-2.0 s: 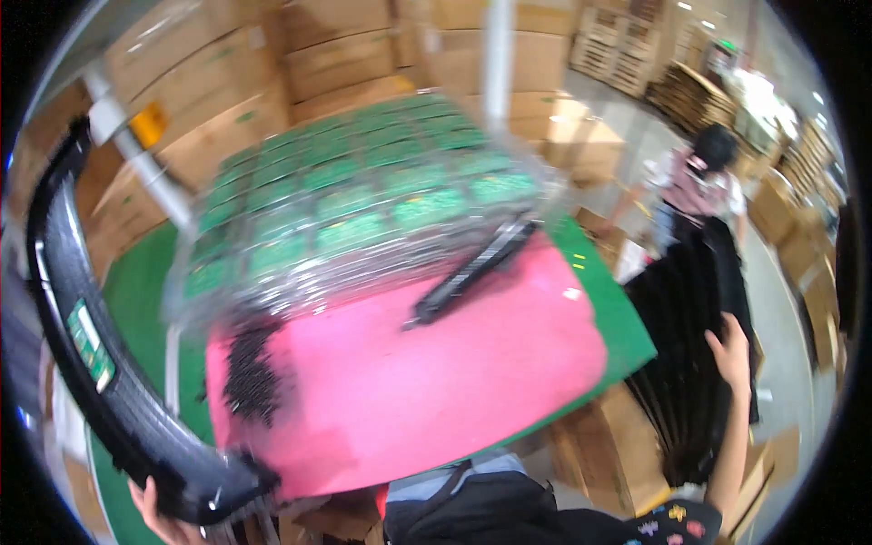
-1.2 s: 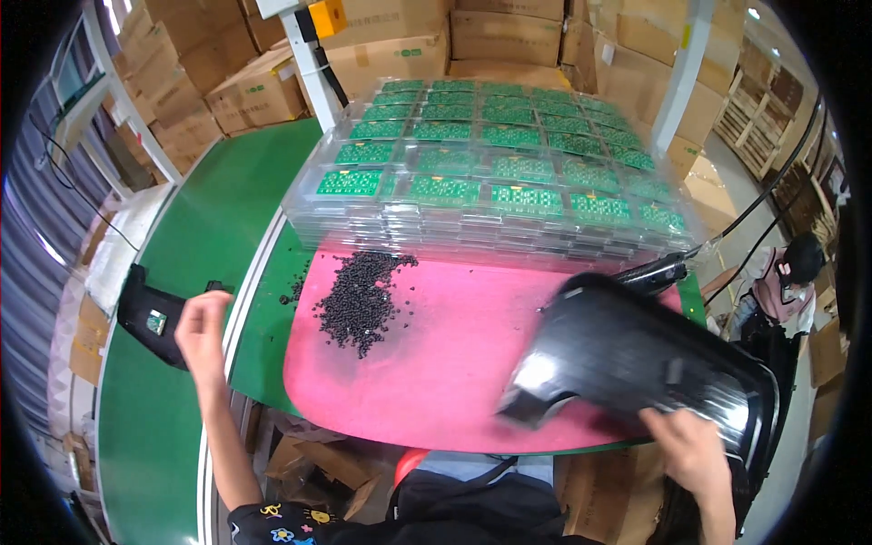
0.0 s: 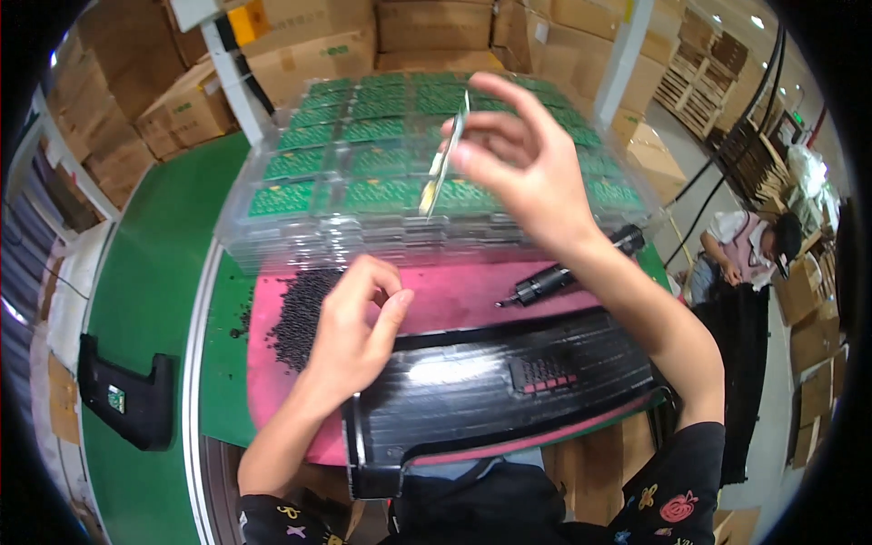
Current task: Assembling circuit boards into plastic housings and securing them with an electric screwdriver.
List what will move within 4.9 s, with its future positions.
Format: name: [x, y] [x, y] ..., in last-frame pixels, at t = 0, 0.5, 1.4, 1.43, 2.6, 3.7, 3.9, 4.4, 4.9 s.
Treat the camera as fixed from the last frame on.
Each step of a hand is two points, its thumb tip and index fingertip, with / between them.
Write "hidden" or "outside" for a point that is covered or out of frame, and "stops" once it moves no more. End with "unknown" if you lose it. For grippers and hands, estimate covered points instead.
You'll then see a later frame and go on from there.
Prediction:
green circuit board: [446, 154] [573, 349] [549, 374] stops
black electric screwdriver: [572, 270] [572, 270] [572, 270] [572, 270] [574, 240] [688, 392] [693, 338] [673, 312] [669, 303]
left hand: [416, 301]/[407, 290] [514, 391]/[528, 328] [512, 407]/[514, 360] [513, 407]/[515, 360] [363, 312]/[368, 298] [541, 390]/[549, 368] [519, 382]/[538, 362] [482, 385]/[523, 373] [488, 384]/[525, 370]
right hand: [458, 154]/[478, 89] [599, 383]/[609, 308] [578, 397]/[577, 349] [578, 397]/[577, 349] [583, 226]/[592, 190] [761, 420]/[731, 374] [740, 357]/[697, 318] [694, 312]/[653, 294] [672, 315]/[642, 289]

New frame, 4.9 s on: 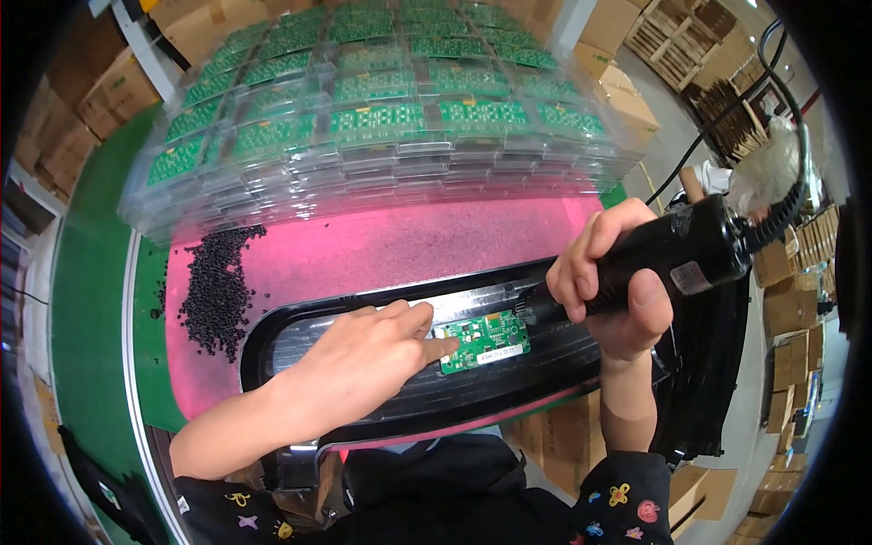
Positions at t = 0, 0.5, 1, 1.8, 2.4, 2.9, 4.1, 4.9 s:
black electric screwdriver: [643, 263] [664, 367] [657, 372] [574, 289] [620, 371] [617, 391] [573, 378] [672, 379]
left hand: [407, 356]/[453, 338] [470, 379]/[479, 345] [456, 365]/[464, 350] [431, 303]/[419, 297] [445, 348]/[450, 329] [445, 355]/[449, 339] [450, 335]/[441, 320] [454, 428]/[472, 321]
right hand: [650, 288]/[603, 241] [798, 397]/[745, 334] [776, 423]/[723, 348] [508, 333]/[493, 272] [731, 459]/[669, 340] [704, 497]/[658, 365] [521, 489]/[495, 376] [742, 448]/[699, 356]

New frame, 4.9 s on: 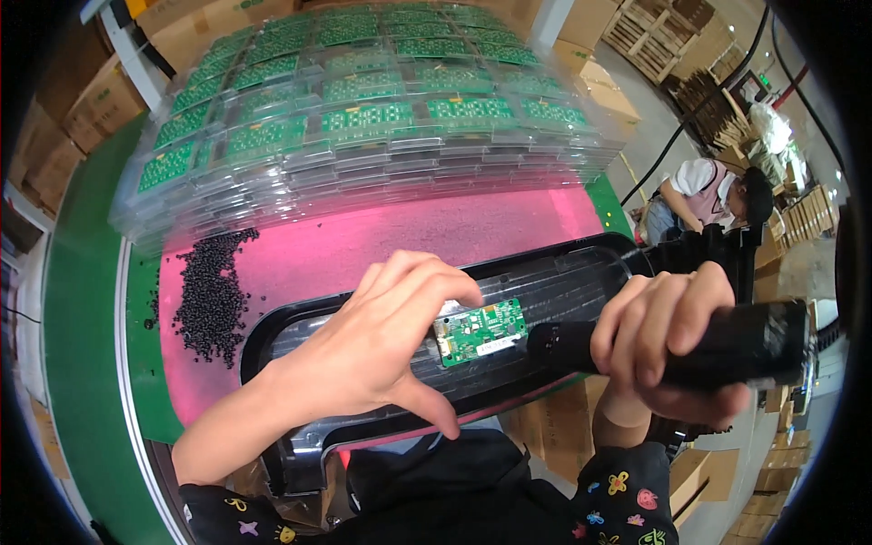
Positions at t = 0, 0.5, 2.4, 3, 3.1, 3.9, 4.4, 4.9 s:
black plastic housing: [452, 347] [452, 347] [82, 343] [61, 404] stops
black plastic housing: hidden hidden [746, 318] [499, 338] [456, 349] [443, 341] [447, 348] [447, 348]
green circuit board: [481, 332] [481, 332] [71, 351] [59, 408] stops
green circuit board: hidden hidden hidden hidden hidden [433, 52] [386, 247] [497, 290]
black electric screwdriver: [668, 345] [650, 294] [545, 204] stops
left hand: [459, 415]/[468, 308] [416, 333]/[411, 314] [81, 376]/[85, 367] [322, 319]/[304, 242] [364, 335]/[358, 277] [354, 309]/[342, 293] [382, 323]/[369, 202] [427, 332]/[444, 239]
right hand: [745, 401]/[691, 319] [695, 322]/[634, 275] [754, 332]/[761, 331] [595, 388]/[598, 382] [560, 394]/[566, 382] [444, 64]/[418, 21] [411, 216]/[379, 71] [551, 316]/[570, 240]

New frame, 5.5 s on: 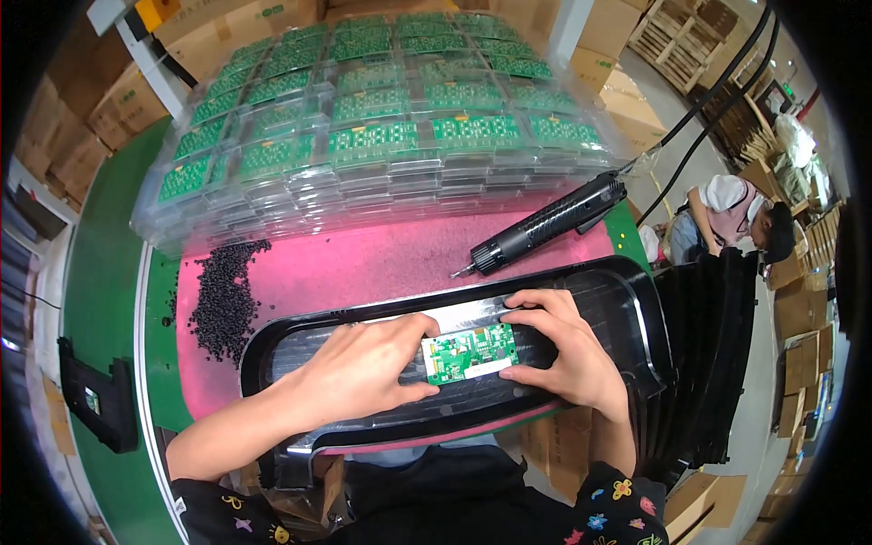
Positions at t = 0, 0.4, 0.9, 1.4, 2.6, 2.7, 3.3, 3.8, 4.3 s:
black electric screwdriver: [548, 223] [548, 223] [559, 226] [543, 198] [618, 411] [613, 413] [603, 403] [627, 300] [621, 290]
left hand: [430, 391]/[430, 330] [430, 388]/[427, 330] [266, 296]/[260, 267] [256, 297]/[262, 282] [441, 381]/[449, 363] [442, 381]/[449, 362] [443, 377]/[446, 359] [441, 373]/[425, 358] [427, 387]/[422, 373]
right hand: [509, 374]/[508, 319] [509, 376]/[509, 311] [606, 230]/[611, 180] [526, 183]/[522, 150] [722, 467]/[724, 363] [719, 476]/[719, 369] [698, 484]/[685, 379] [628, 319]/[602, 261] [615, 308]/[588, 250]

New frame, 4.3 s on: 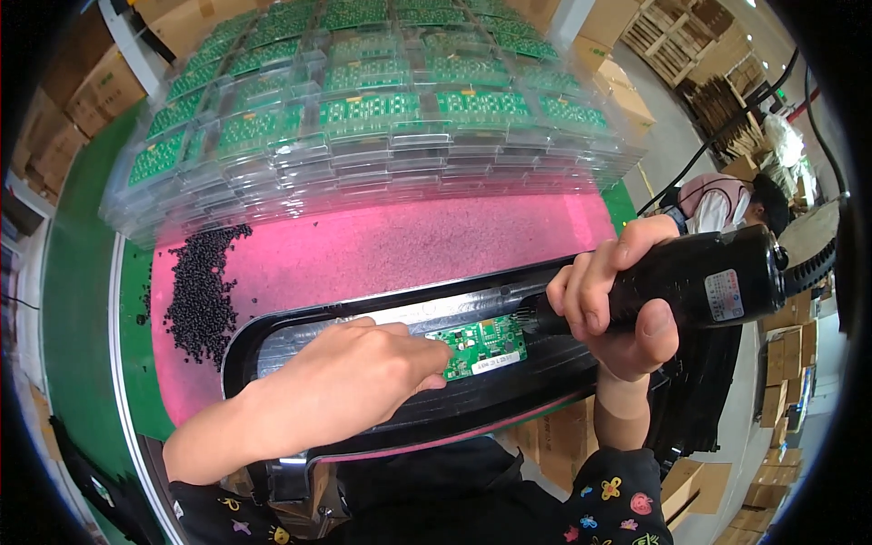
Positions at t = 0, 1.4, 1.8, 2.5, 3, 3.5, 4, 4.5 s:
black electric screwdriver: [657, 287] [685, 399] [680, 396] [638, 358] [572, 320] [562, 319] [621, 412] [571, 423]
left hand: [433, 388]/[426, 373] [463, 392]/[459, 370] [455, 388]/[451, 357] [415, 344]/[424, 323] [404, 329]/[413, 307] [405, 346]/[404, 326] [446, 361]/[443, 344] [431, 323]/[445, 300]
right hand: [662, 308]/[622, 243] [784, 421]/[761, 342] [775, 431]/[739, 335] [708, 418]/[631, 293] [511, 378]/[524, 279] [507, 370]/[500, 270] [720, 461]/[666, 344] [566, 509]/[533, 387]

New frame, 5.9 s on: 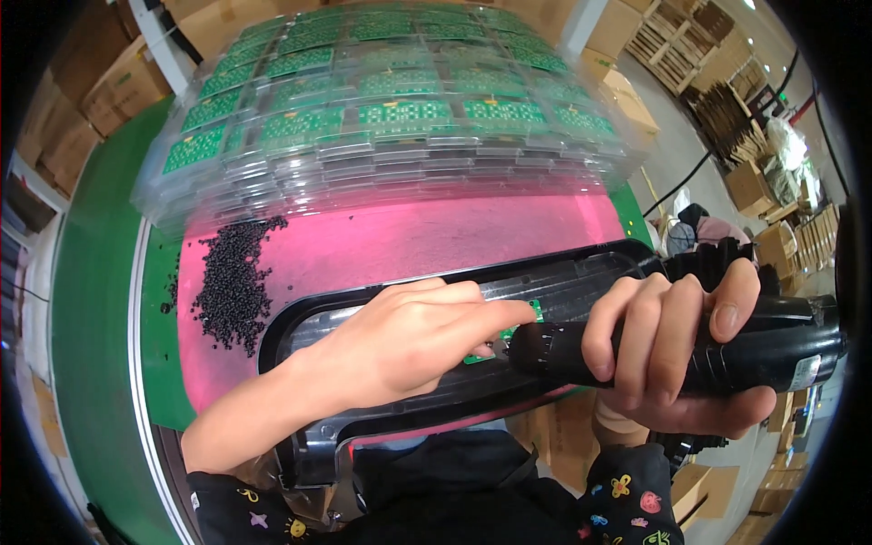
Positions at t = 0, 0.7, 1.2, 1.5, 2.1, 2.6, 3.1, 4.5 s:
black plastic housing: [466, 347] [466, 347] [466, 347] [466, 347] [473, 342] [65, 326] [80, 352] [54, 388]
black plastic housing: hidden hidden hidden hidden hidden [724, 334] [726, 318] [471, 332]
green circuit board: [505, 332] [505, 332] [505, 332] [505, 332] [449, 349] [40, 303] [73, 365] [49, 394]
black electric screwdriver: [674, 349] [678, 303] [662, 290] [645, 245] [586, 197] stops
left hand: [477, 349]/[518, 315] [424, 315]/[439, 289] [442, 299]/[465, 268] [439, 296]/[456, 267] [280, 342]/[281, 314] [91, 401]/[84, 386] [78, 378]/[84, 370] [373, 299]/[372, 279]
right hand: [768, 408]/[734, 302] [693, 330]/[647, 270] [670, 332]/[616, 268] [666, 215]/[623, 200] [783, 273]/[799, 254] [730, 315]/[735, 316] [709, 326]/[716, 314] [539, 72]/[522, 27]

